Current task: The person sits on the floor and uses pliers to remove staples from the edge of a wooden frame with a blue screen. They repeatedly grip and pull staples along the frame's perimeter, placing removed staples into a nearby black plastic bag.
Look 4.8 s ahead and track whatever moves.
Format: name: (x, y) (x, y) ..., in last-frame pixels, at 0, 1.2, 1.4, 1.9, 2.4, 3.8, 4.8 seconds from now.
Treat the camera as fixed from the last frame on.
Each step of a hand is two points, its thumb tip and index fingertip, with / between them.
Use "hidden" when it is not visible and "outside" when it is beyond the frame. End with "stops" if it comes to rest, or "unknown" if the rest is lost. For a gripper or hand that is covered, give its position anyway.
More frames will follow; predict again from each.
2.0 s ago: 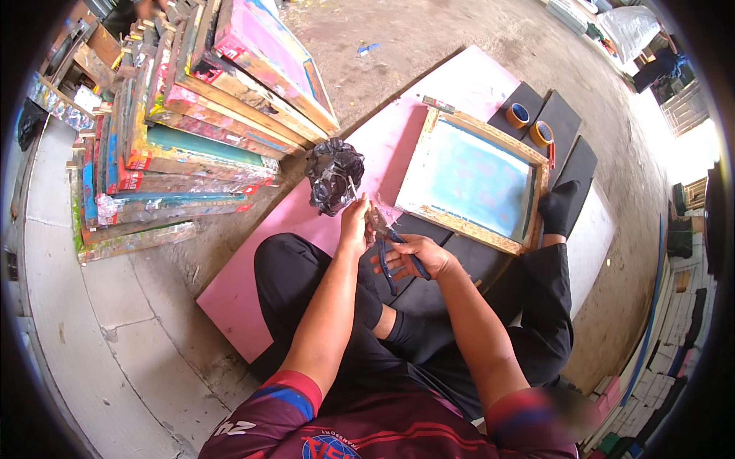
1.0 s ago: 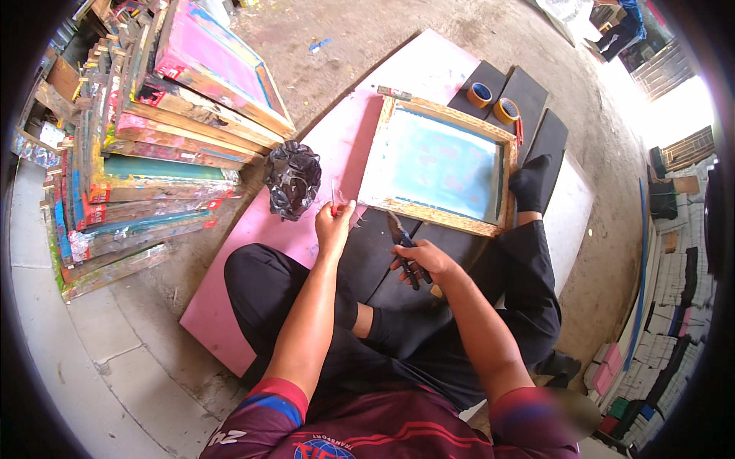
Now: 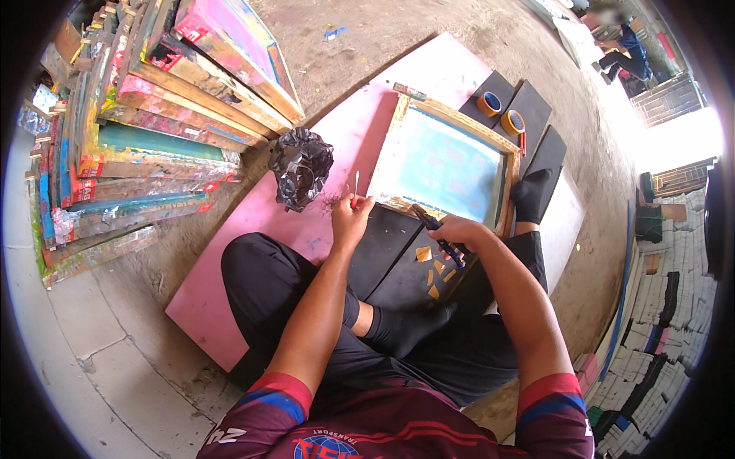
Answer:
dark-handled pliers: (435, 228) (399, 250) (401, 252) (427, 235) (433, 235) (441, 227) (416, 244)
small red-handled screwdriver: (354, 200) (369, 214) (364, 214) (324, 207) (325, 205) (350, 206) (356, 211)
left hand: (372, 197)/(366, 204) (386, 216)/(385, 221) (380, 215)/(377, 218) (338, 203)/(331, 213) (338, 199)/(327, 210) (364, 204)/(358, 212) (369, 210)/(365, 218)
right hand: (430, 234)/(439, 244) (394, 261)/(399, 265) (398, 258)/(398, 264) (427, 233)/(421, 243) (426, 236)/(426, 248) (429, 223)/(441, 240) (406, 251)/(407, 254)

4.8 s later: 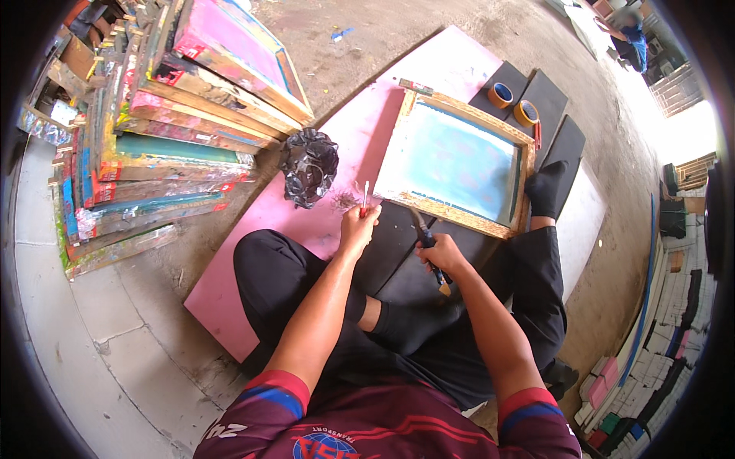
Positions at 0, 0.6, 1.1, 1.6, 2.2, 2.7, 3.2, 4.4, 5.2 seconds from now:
dark-handled pliers: (426, 240) (362, 227) (363, 226) (414, 236) (442, 228) (439, 231) (430, 232) (439, 227) (439, 226)
small red-handled screwdriver: (364, 208) (330, 192) (329, 192) (330, 197) (338, 198) (351, 199) (350, 205) (350, 206) (341, 206)
left hand: (376, 207)/(374, 215) (340, 190)/(346, 199) (341, 188)/(345, 194) (346, 193)/(346, 198) (353, 193)/(353, 201) (365, 197)/(364, 203) (368, 202)/(366, 210) (365, 205)/(365, 215) (353, 205)/(349, 214)
right hand: (416, 247)/(418, 250) (365, 230)/(351, 232) (364, 227)/(357, 232) (409, 246)/(409, 249) (438, 235)/(442, 240) (433, 236)/(442, 251) (424, 237)/(430, 242) (437, 228)/(439, 238) (432, 229)/(441, 246)

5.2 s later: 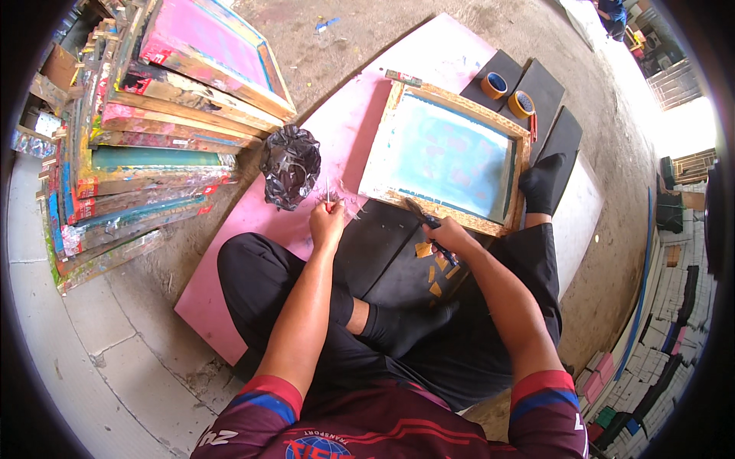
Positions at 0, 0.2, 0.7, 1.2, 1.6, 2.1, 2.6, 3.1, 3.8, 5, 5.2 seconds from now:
dark-handled pliers: (431, 224) (424, 226) (398, 235) (370, 228) (395, 230) (417, 226) (431, 218) (421, 224) (390, 242) (421, 220) (419, 221)
small red-handled screwdriver: (328, 203) (325, 203) (329, 201) (324, 199) (315, 199) (314, 197) (317, 196) (321, 198) (353, 208) (322, 200) (321, 200)
left hand: (341, 202)/(337, 211) (336, 202)/(332, 210) (346, 201)/(342, 208) (341, 200)/(342, 202) (331, 194)/(330, 204) (330, 189)/(329, 201) (331, 189)/(331, 200) (335, 191)/(336, 202) (369, 212)/(369, 215) (337, 198)/(331, 205) (336, 197)/(328, 205)
right hand: (423, 226)/(432, 244) (418, 229)/(430, 238) (391, 241)/(402, 252) (365, 238)/(376, 248) (388, 234)/(388, 244) (414, 225)/(412, 237) (425, 217)/(425, 232) (412, 227)/(425, 238) (386, 250)/(394, 260) (410, 223)/(419, 237) (409, 224)/(417, 237)

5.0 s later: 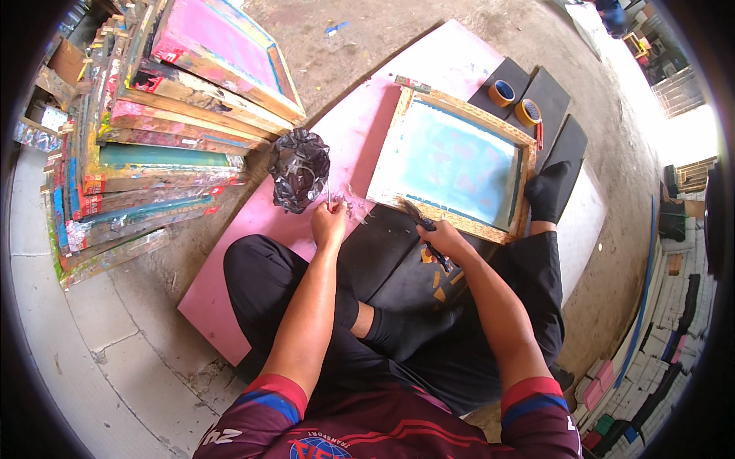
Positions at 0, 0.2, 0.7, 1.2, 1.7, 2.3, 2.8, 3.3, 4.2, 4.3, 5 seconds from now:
dark-handled pliers: (427, 226) (425, 227) (415, 242) (394, 252) (408, 237) (404, 233) (402, 233) (403, 233) (400, 242) (400, 242) (395, 234)
small red-handled screwdriver: (330, 203) (328, 204) (341, 206) (354, 211) (329, 204) (333, 203) (331, 203) (333, 201) (334, 206) (334, 206) (340, 201)
left hand: (344, 202)/(339, 209) (343, 201)/(335, 208) (357, 207)/(355, 211) (369, 214)/(368, 220) (345, 198)/(341, 210) (346, 197)/(338, 208) (344, 197)/(336, 207) (348, 197)/(340, 208) (347, 200)/(338, 210) (347, 199)/(338, 209) (352, 194)/(344, 204)
right hand: (416, 229)/(425, 243) (415, 230)/(423, 243) (404, 244)/(412, 258) (386, 255)/(391, 264) (399, 231)/(398, 242) (394, 227)/(395, 240) (391, 227)/(393, 241) (392, 227)/(393, 240) (391, 234)/(392, 247) (391, 233)/(392, 246) (387, 229)/(389, 238)

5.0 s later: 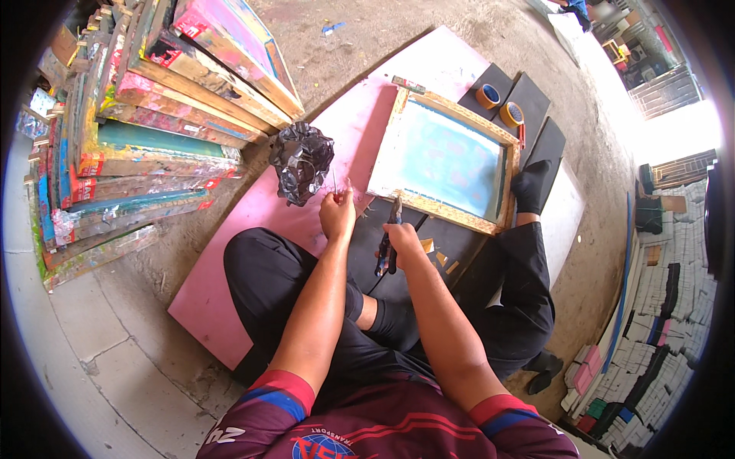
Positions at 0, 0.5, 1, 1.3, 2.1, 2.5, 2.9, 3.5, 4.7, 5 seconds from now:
dark-handled pliers: (392, 227) (393, 229) (390, 226) (392, 226) (384, 238) (383, 238) (404, 237) (412, 240) (404, 234) (402, 234)
small red-handled screwdriver: (336, 196) (336, 196) (337, 197) (339, 198) (357, 201) (355, 198) (344, 197) (386, 216) stops
left hand: (349, 188)/(340, 199) (349, 190)/(340, 200) (351, 191)/(341, 201) (351, 191)/(341, 201) (372, 202)/(372, 206) (365, 200)/(359, 206) (350, 192)/(344, 199) (389, 215)/(388, 231) (392, 209)/(395, 224) (388, 210)/(386, 224)
right hand: (384, 222)/(386, 231) (382, 227)/(384, 234) (381, 224)/(383, 233) (381, 224)/(383, 235) (371, 242)/(372, 247) (377, 242)/(374, 244) (398, 240)/(395, 240) (406, 243)/(403, 242) (398, 239)/(395, 238) (395, 237)/(392, 236)

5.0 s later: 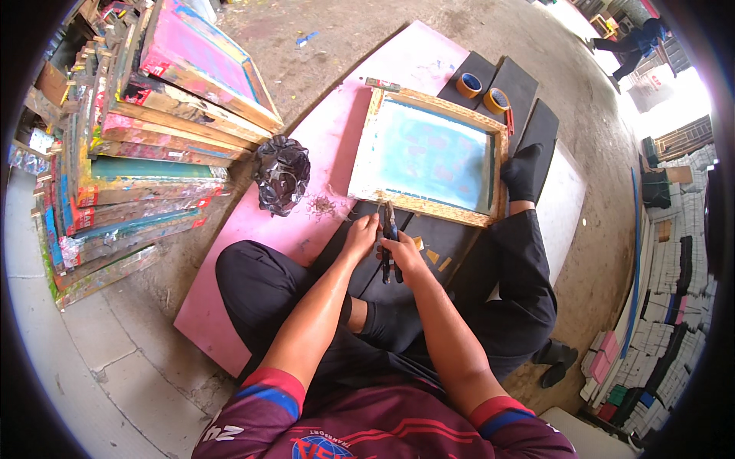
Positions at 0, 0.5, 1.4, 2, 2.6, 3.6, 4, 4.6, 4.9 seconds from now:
dark-handled pliers: (390, 234) (387, 229) (386, 230) (387, 229) (386, 231) (392, 233) (399, 227) (400, 221) (392, 233)
small red-handled screwdriver: (376, 216) (367, 214) (364, 212) (362, 211) (361, 210) (329, 209) (318, 209) (317, 210) (351, 213)
left hand: (377, 212)/(376, 226) (367, 215)/(366, 228) (367, 210)/(366, 223) (367, 209)/(365, 224) (368, 208)/(367, 222) (341, 203)/(342, 208) (329, 205)/(331, 210) (329, 204)/(334, 214) (362, 209)/(364, 217)
right hand: (383, 238)/(381, 238) (377, 233)/(379, 235) (375, 228)/(374, 234) (376, 230)/(381, 235) (377, 230)/(377, 233) (381, 235)/(385, 236) (390, 228)/(395, 231) (396, 224)/(409, 226) (388, 242)/(401, 239)

